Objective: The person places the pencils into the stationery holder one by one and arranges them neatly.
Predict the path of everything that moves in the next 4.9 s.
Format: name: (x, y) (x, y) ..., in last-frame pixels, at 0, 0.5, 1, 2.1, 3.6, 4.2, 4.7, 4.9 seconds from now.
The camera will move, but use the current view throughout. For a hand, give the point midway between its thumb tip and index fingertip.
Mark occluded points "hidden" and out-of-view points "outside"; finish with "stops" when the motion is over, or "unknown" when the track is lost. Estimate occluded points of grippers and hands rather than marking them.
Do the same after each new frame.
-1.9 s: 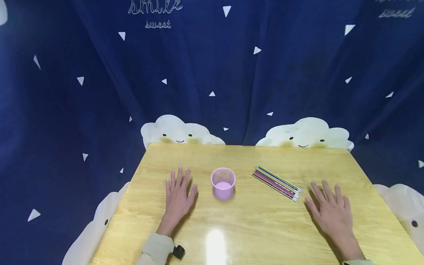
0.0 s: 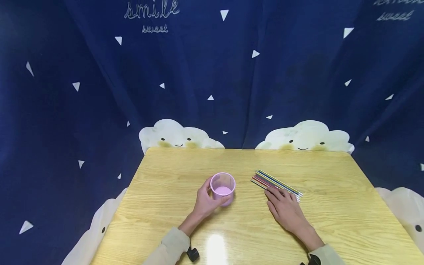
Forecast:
black striped pencil: (272, 193) (272, 195) (268, 193) (268, 194) (262, 187) (257, 181) (252, 175) (250, 173)
right hand: (268, 196) (267, 196) (261, 194) (261, 191) (260, 188) (256, 179) (251, 175) (249, 173)

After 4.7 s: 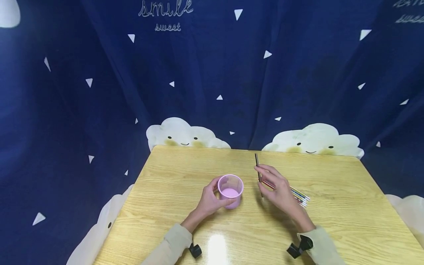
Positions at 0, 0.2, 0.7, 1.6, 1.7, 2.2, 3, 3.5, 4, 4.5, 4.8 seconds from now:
black striped pencil: (260, 177) (258, 175) (254, 168) (234, 177) (232, 178) (230, 182) (230, 180) stops
right hand: (258, 176) (257, 174) (255, 168) (235, 177) (234, 179) (231, 182) (233, 181) (236, 179) (249, 181) (262, 185) (266, 189)

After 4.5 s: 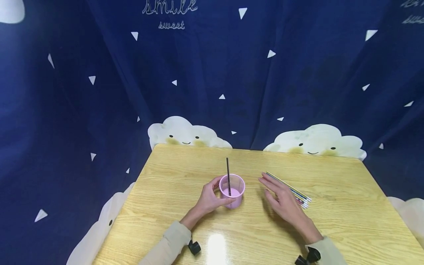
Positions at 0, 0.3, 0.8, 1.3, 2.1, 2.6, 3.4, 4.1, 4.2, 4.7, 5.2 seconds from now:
red and black striped pencil: (283, 193) (283, 193) (283, 193) (281, 193) (281, 195) (281, 196) (282, 196) (279, 194) (278, 192) (275, 188) (268, 185)
right hand: (264, 185) (268, 189) (273, 194) (272, 194) (272, 195) (275, 196) (275, 196) (274, 194) (274, 193) (271, 187) (268, 183)

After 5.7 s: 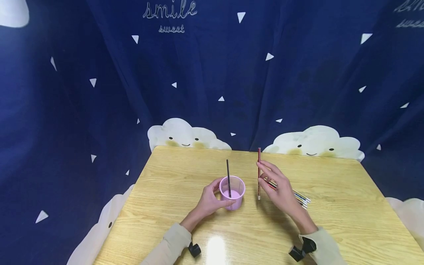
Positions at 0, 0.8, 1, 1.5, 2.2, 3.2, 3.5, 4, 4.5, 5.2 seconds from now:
red and black striped pencil: (259, 174) (249, 167) (246, 168) (237, 176) (233, 181) stops
right hand: (260, 173) (250, 168) (247, 169) (239, 178) (234, 182) (239, 181) (248, 180) (269, 187) (273, 192) (270, 194)

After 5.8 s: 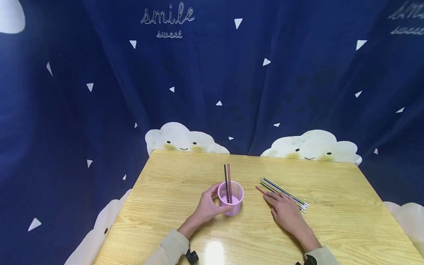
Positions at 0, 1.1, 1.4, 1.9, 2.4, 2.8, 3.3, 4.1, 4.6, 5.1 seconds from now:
bright red pencil: (277, 201) (277, 201) (277, 202) (274, 201) (273, 195) (269, 191) (261, 180) (240, 175) (235, 180) (235, 184)
right hand: (269, 200) (269, 200) (269, 200) (268, 198) (269, 192) (267, 187) (262, 177) (241, 174) (237, 181) (236, 184)

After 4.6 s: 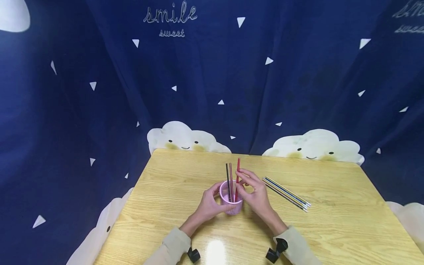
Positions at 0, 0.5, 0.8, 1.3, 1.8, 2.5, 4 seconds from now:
right hand: (239, 180) (237, 184) (237, 183) (236, 183) (254, 185) (271, 193) (273, 197)

